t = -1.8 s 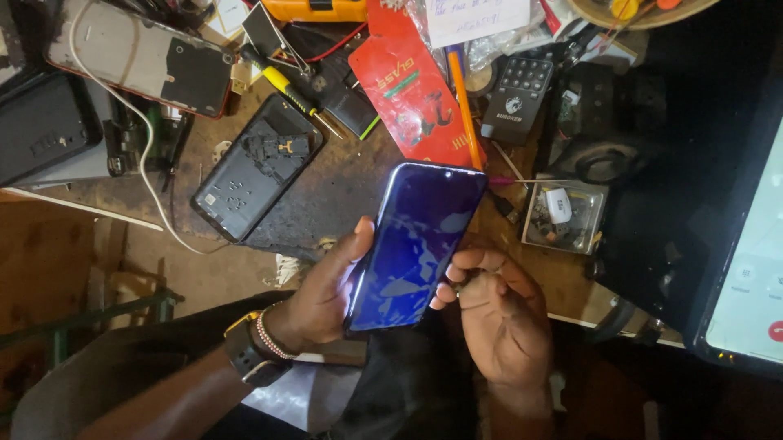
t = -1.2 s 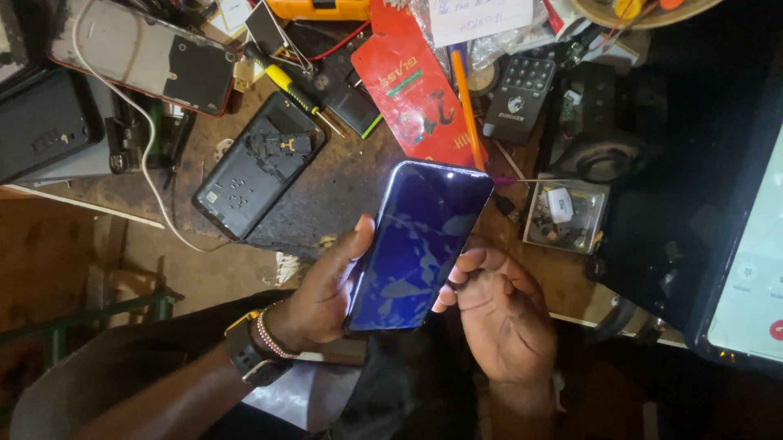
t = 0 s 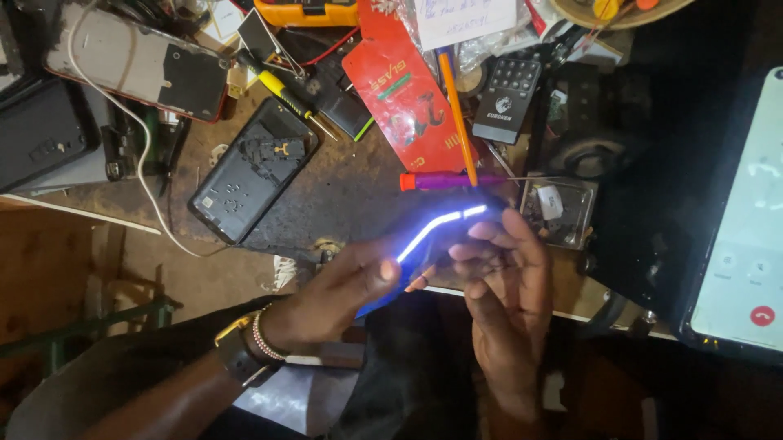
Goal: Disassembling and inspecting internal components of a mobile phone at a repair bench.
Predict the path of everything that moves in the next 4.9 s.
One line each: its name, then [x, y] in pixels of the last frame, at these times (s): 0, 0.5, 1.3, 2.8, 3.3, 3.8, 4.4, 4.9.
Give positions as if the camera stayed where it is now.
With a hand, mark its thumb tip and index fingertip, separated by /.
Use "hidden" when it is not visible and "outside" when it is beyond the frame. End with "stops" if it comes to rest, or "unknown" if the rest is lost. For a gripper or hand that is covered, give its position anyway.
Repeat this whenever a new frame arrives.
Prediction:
opened smartphone with cracked screen: [422, 248] [436, 256] [440, 258] [383, 243] [322, 266] [323, 254] stops
left hand: [388, 265]/[451, 220] [392, 285]/[429, 296] [395, 286]/[453, 236] [357, 244]/[355, 241] [295, 219]/[377, 266] [265, 200]/[382, 222] [275, 204]/[372, 224] [269, 204]/[367, 226]
right hand: [475, 284]/[510, 217] [471, 282]/[487, 231] [471, 280]/[487, 236] [413, 278]/[424, 231] [430, 327]/[404, 270] [422, 320]/[404, 281] [400, 301]/[396, 268] [394, 300]/[390, 272]

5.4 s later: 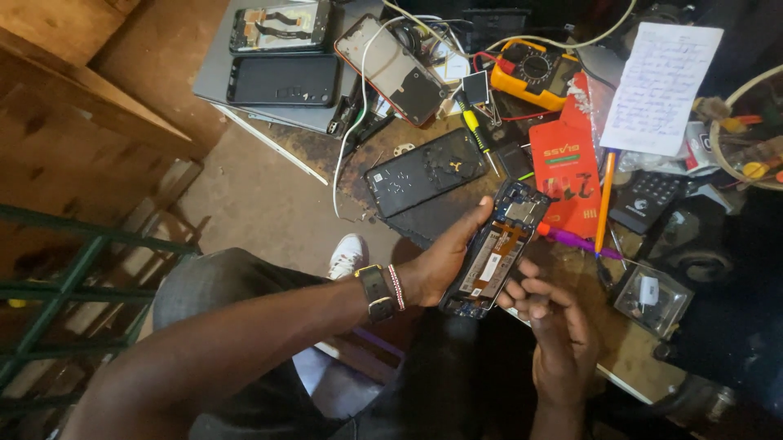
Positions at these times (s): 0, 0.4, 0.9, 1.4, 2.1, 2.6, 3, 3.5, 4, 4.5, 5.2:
opened smartphone with cracked screen: [497, 251] [497, 252] [501, 255] [539, 262] [552, 266] [511, 261] [520, 265] [520, 261] [518, 254] [529, 253] [542, 256]
left hand: [486, 198]/[535, 272] [491, 205]/[527, 278] [491, 209]/[535, 277] [526, 248]/[536, 223] [519, 254]/[533, 232] [508, 231]/[542, 272] [496, 205]/[570, 281] [497, 210]/[562, 248] [503, 207]/[557, 248] [525, 243]/[533, 230] [544, 286]/[551, 242]
right hand: [536, 308]/[530, 285] [533, 306]/[525, 290] [535, 309]/[526, 290] [551, 304]/[550, 279] [563, 302]/[561, 270] [523, 321]/[517, 289] [625, 329]/[602, 296] [614, 319]/[586, 291] [538, 309]/[534, 284] [541, 294]/[542, 274] [547, 299]/[550, 279]

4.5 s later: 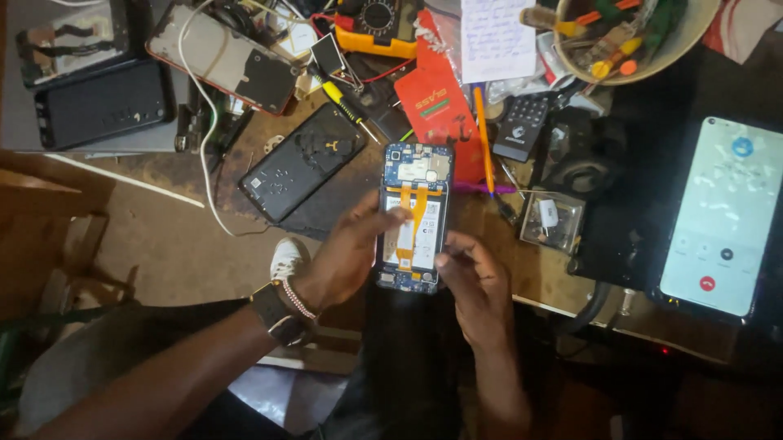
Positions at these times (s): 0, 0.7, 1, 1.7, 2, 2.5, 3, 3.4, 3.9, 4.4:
opened smartphone with cracked screen: [414, 218] [422, 219] [423, 220] [431, 220] [434, 222] [503, 245] [469, 217] [438, 228] [437, 236] [435, 240]
left hand: [402, 211]/[413, 193] [424, 252]/[423, 203] [430, 249]/[426, 204] [439, 240]/[434, 205] [434, 239]/[434, 208] [446, 276]/[463, 246] [449, 264]/[458, 224] [437, 254]/[433, 223] [439, 274]/[430, 235] [437, 263]/[435, 232]
right hand: [434, 256]/[436, 234] [441, 259]/[443, 236] [433, 264]/[441, 234] [435, 260]/[440, 237] [441, 258]/[448, 229] [537, 308]/[460, 217] [428, 268]/[494, 205] [449, 271]/[469, 223] [454, 265]/[470, 234] [455, 268]/[463, 239]

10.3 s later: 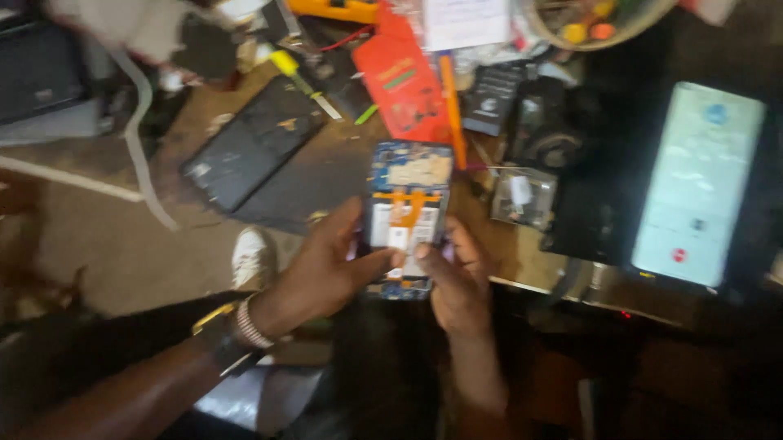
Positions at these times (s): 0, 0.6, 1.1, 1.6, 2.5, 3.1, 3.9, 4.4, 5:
opened smartphone with cracked screen: [406, 220] [404, 223] [404, 221] [392, 214] [397, 216] [400, 216] [348, 173] [372, 144] [371, 124]
red screen protector packet: [403, 89] [403, 89] [403, 89] [403, 89] [403, 89] [403, 89] [403, 89] [403, 89] [420, 95]
left hand: [398, 255]/[398, 215] [396, 257]/[398, 217] [392, 257]/[395, 215] [394, 247]/[388, 207] [401, 258]/[396, 212] [398, 262]/[393, 215] [354, 199]/[344, 163] [369, 179]/[365, 135] [365, 154]/[359, 114]
right hand: [416, 247]/[419, 222] [412, 252]/[413, 215] [412, 251]/[413, 218] [416, 245]/[414, 207] [415, 248]/[414, 210] [413, 245]/[412, 213] [402, 243]/[402, 215] [406, 239]/[395, 222] [409, 245]/[397, 228]

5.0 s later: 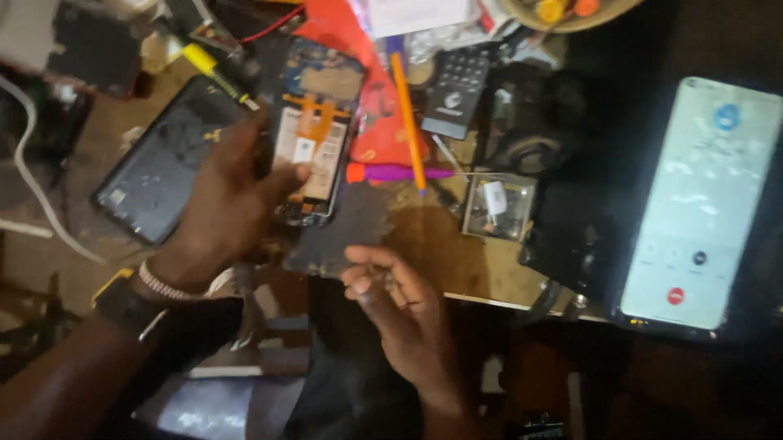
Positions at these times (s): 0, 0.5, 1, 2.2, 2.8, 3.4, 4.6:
opened smartphone with cracked screen: [313, 132] [323, 145] [328, 141] [324, 158] [312, 162] [315, 154] [278, 170]
orange pen with blue cap: [407, 116] [407, 116] [407, 116] [407, 116] [407, 116] [388, 152] [374, 189]
red screen protector packet: [373, 92] [364, 106] [368, 114] [359, 109] stops
left hand: [307, 170]/[298, 120] [317, 185]/[277, 111] [352, 209]/[292, 117] [324, 246]/[289, 190] [309, 246]/[278, 187] [299, 202]/[262, 160] [247, 215]/[239, 177]
right hand: [362, 282]/[352, 255] [360, 280]/[351, 254] [370, 279]/[361, 249] [364, 282]/[358, 251] [345, 282]/[347, 248] [325, 224]/[330, 211] [349, 256]/[338, 177]

